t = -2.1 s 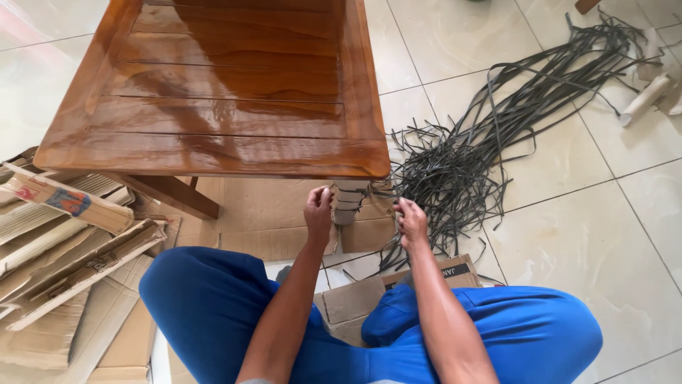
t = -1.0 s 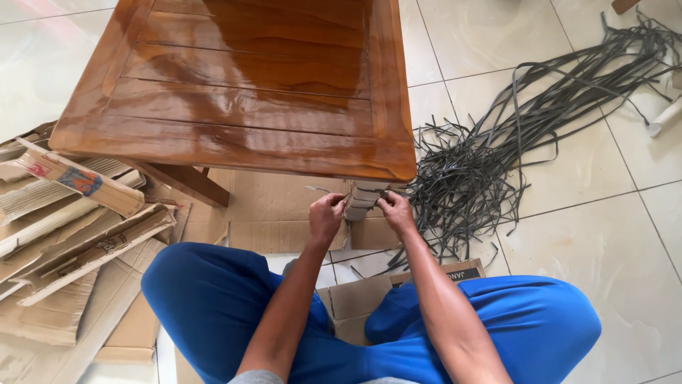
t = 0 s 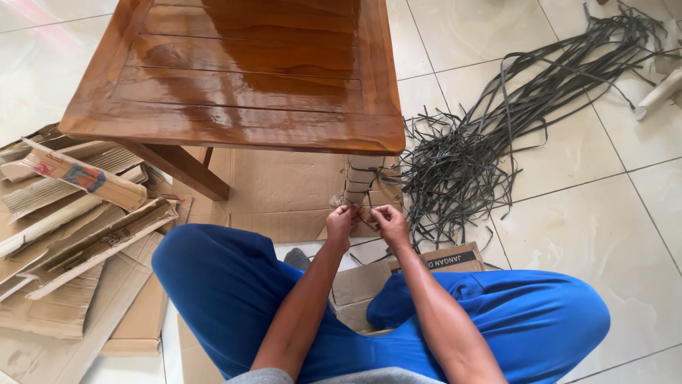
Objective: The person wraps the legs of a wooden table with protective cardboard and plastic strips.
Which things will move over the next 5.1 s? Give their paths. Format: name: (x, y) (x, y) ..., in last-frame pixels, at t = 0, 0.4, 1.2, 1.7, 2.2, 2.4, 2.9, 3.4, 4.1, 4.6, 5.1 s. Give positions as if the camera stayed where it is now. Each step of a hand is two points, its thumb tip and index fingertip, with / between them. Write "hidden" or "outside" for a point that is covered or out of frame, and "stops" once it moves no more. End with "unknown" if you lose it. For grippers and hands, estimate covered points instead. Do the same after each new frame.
left hand: (356, 204)/(357, 207) (362, 209)/(362, 211) (359, 216)/(361, 212) (365, 213)/(366, 209) (363, 214)/(364, 216) (362, 215)/(363, 217) (359, 218)/(359, 217) (341, 209)/(352, 212) (355, 216)/(356, 213) (360, 218)/(355, 217) (353, 218)/(351, 216)
right hand: (372, 210)/(372, 212) (367, 223)/(363, 223) (369, 217)/(361, 205) (382, 220)/(369, 210) (378, 222)/(370, 216) (370, 222)/(367, 215) (369, 217)/(361, 211) (363, 213)/(361, 209) (363, 210)/(364, 207) (367, 216)/(363, 213) (370, 202)/(372, 200)

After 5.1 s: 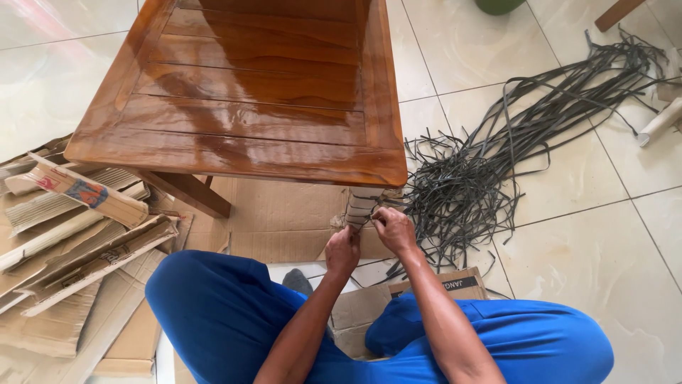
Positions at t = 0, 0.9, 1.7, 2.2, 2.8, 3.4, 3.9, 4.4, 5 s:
left hand: (356, 235)/(354, 233) (358, 240)/(362, 222) (365, 232)/(363, 228) (357, 220)/(357, 225) (365, 218)/(361, 219) stops
right hand: (373, 220)/(375, 218) (373, 215)/(377, 214) (371, 230)/(365, 222) (367, 225)/(364, 223) (367, 226)/(365, 224) (367, 225)/(362, 224) (370, 218)/(367, 218) stops

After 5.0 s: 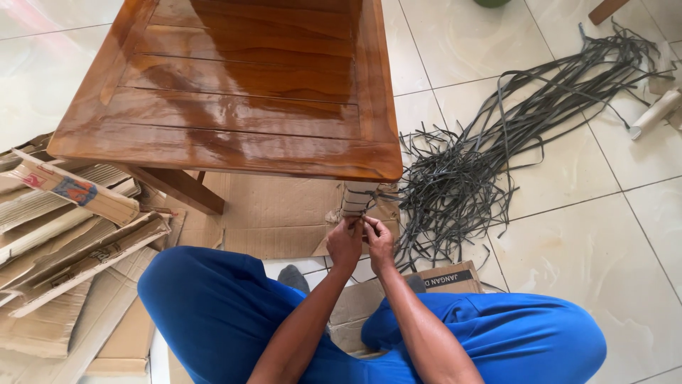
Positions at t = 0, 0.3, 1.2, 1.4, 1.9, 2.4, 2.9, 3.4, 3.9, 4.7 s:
short black plastic strip: hidden hidden hidden hidden hidden hidden hidden (406, 232) (396, 234) (379, 216)
left hand: (361, 219)/(357, 218) (361, 226)/(358, 223) (355, 218)/(352, 217) (354, 216)/(352, 217) (354, 215)/(356, 218) (364, 224)/(361, 218) (367, 227)/(366, 223) (370, 248)/(369, 246) (373, 244)/(373, 241) (375, 217)/(380, 218)
right hand: (366, 222)/(361, 216) (365, 224)/(361, 219) (362, 225)/(359, 221) (363, 223)/(363, 222) (360, 224)/(359, 225) (361, 225)/(358, 226) (378, 231)/(378, 228) (408, 236)/(406, 229) (403, 226)/(404, 223) (386, 215)/(379, 216)

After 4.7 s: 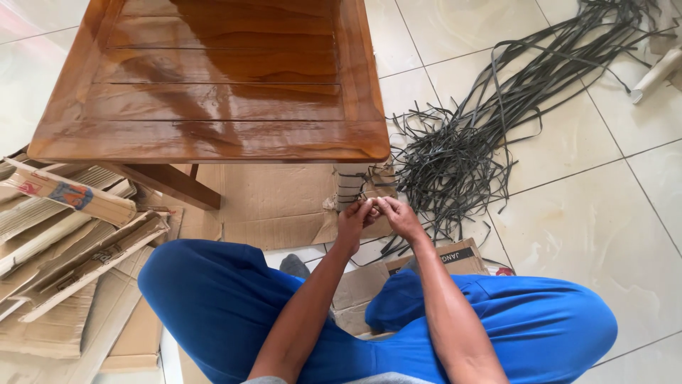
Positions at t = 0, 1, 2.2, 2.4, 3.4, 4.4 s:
short black plastic strip: (372, 202) (375, 211) (356, 206) (356, 209) (352, 209) (353, 215)
left hand: (368, 203)/(373, 204) (357, 218)/(354, 216) (338, 190)/(341, 189) (341, 189)/(342, 188) (335, 212)/(334, 209) (348, 215)/(349, 215)
right hand: (379, 200)/(372, 201) (397, 206)/(398, 213) (363, 179)/(367, 172) (361, 177)/(363, 171) (370, 208)/(369, 209) (363, 219)/(363, 217)

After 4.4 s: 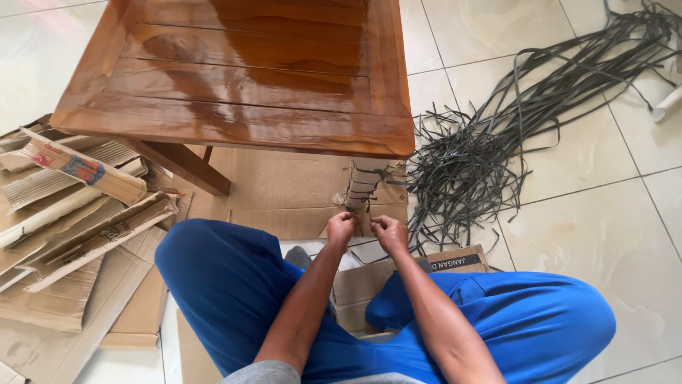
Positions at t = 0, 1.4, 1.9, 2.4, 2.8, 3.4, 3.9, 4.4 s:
left hand: (358, 217)/(358, 217) (363, 221)/(365, 219) (360, 223)/(361, 225) (362, 223)/(358, 223) (360, 229)/(358, 228) (360, 230)/(359, 229) (354, 237)/(351, 236) (339, 274)/(337, 267)
right hand: (373, 222)/(373, 220) (371, 222)/(368, 216) (371, 230)/(360, 213) (374, 231)/(360, 216) (376, 230)/(361, 215) (365, 226)/(361, 225) stops

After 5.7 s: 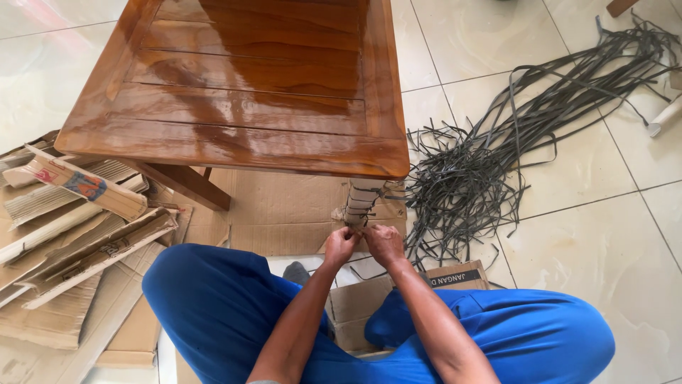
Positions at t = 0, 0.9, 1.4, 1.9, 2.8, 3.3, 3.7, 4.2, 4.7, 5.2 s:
short black plastic strip: (359, 229) (359, 226) (358, 226) (359, 230) (363, 224) (362, 218) (364, 215) (362, 220) stops
left hand: (360, 232)/(356, 237) (356, 228)/(358, 228) (358, 231)/(359, 228) (357, 234)/(357, 229) (358, 232)/(358, 228) (350, 229)/(352, 226) (356, 232)/(361, 221) (357, 233)/(361, 223) (362, 228)/(361, 227) (361, 224)/(359, 221)
right hand: (364, 235)/(362, 230) (364, 228)/(366, 227) (365, 230)/(364, 226) (366, 235)/(361, 230) (372, 223)/(376, 221) (375, 210)/(378, 208) (377, 208)/(379, 208) (370, 224)/(368, 222) (367, 225)/(363, 220) (364, 226)/(364, 221)

